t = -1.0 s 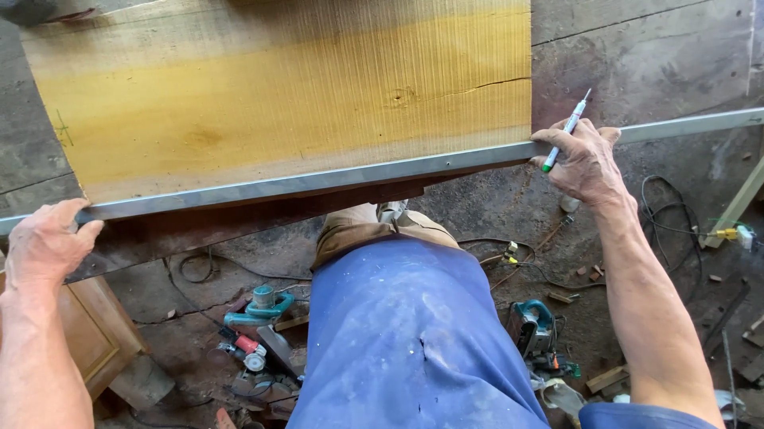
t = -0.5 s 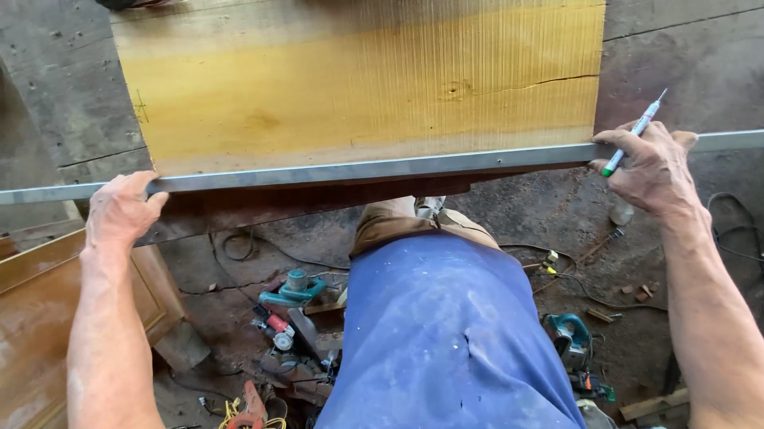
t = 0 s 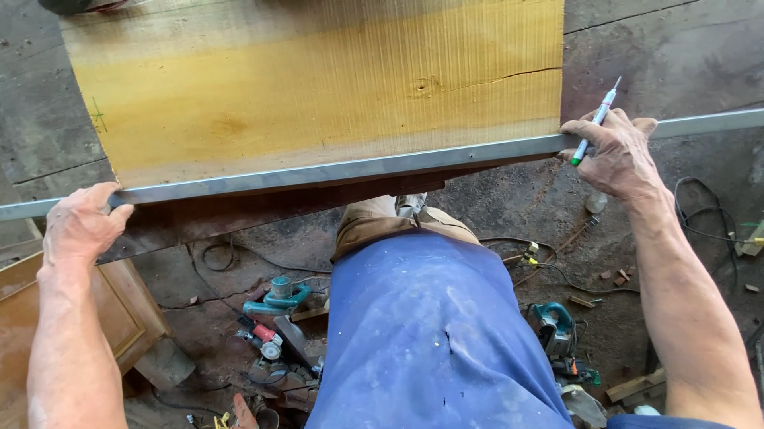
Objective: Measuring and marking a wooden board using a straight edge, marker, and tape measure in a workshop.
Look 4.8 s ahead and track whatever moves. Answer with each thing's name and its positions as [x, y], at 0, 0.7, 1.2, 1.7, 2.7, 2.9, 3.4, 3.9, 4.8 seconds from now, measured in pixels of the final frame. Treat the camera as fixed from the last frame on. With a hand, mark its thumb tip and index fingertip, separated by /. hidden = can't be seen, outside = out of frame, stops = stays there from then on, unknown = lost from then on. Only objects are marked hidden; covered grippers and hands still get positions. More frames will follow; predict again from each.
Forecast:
long metal straight edge: [346, 170] [349, 168] [361, 167] [365, 167] [341, 168] [341, 169] [342, 169] [347, 173] [347, 185]
white marker with green end: [596, 122] [596, 120] [595, 128] [479, 159] [184, 236] [141, 225] [146, 224] [258, 209] [503, 177]
left hand: [128, 207]/[115, 184] [127, 208]/[116, 186] [135, 209]/[121, 188] [135, 210]/[123, 190] [130, 190]/[126, 179] [138, 188]/[134, 183] [135, 189]/[130, 182] [128, 190]/[124, 181] [117, 191]/[107, 186]

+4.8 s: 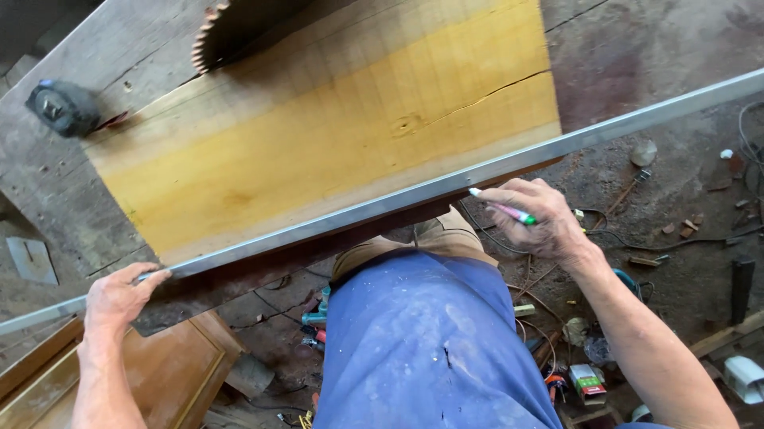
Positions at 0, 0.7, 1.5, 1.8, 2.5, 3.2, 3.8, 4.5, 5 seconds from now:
long metal straight edge: [364, 212] [364, 215] [360, 202] [360, 202] [360, 202] [360, 202] [360, 202] [423, 228] [373, 221]
white marker with green end: [503, 206] [623, 174] [317, 328] [285, 351] [278, 356] [205, 177] [146, 33] stops
translucent marker cap: hidden hidden [259, 307] [244, 332] [239, 352] hidden hidden [137, 67] [137, 67]
left hand: [167, 273]/[160, 269] [169, 273]/[156, 267] [265, 312]/[260, 292] [250, 344]/[241, 331] [243, 366]/[236, 363] [246, 391]/[246, 397] [128, 49]/[128, 46] [238, 279]/[224, 249] [170, 258]/[175, 248]
right hand: [490, 209]/[477, 197] [603, 170]/[602, 158] [315, 329]/[310, 313] [284, 352]/[281, 338] [274, 359]/[278, 350] [233, 414]/[260, 422] [526, 158]/[553, 154] [614, 189]/[661, 189] unknown

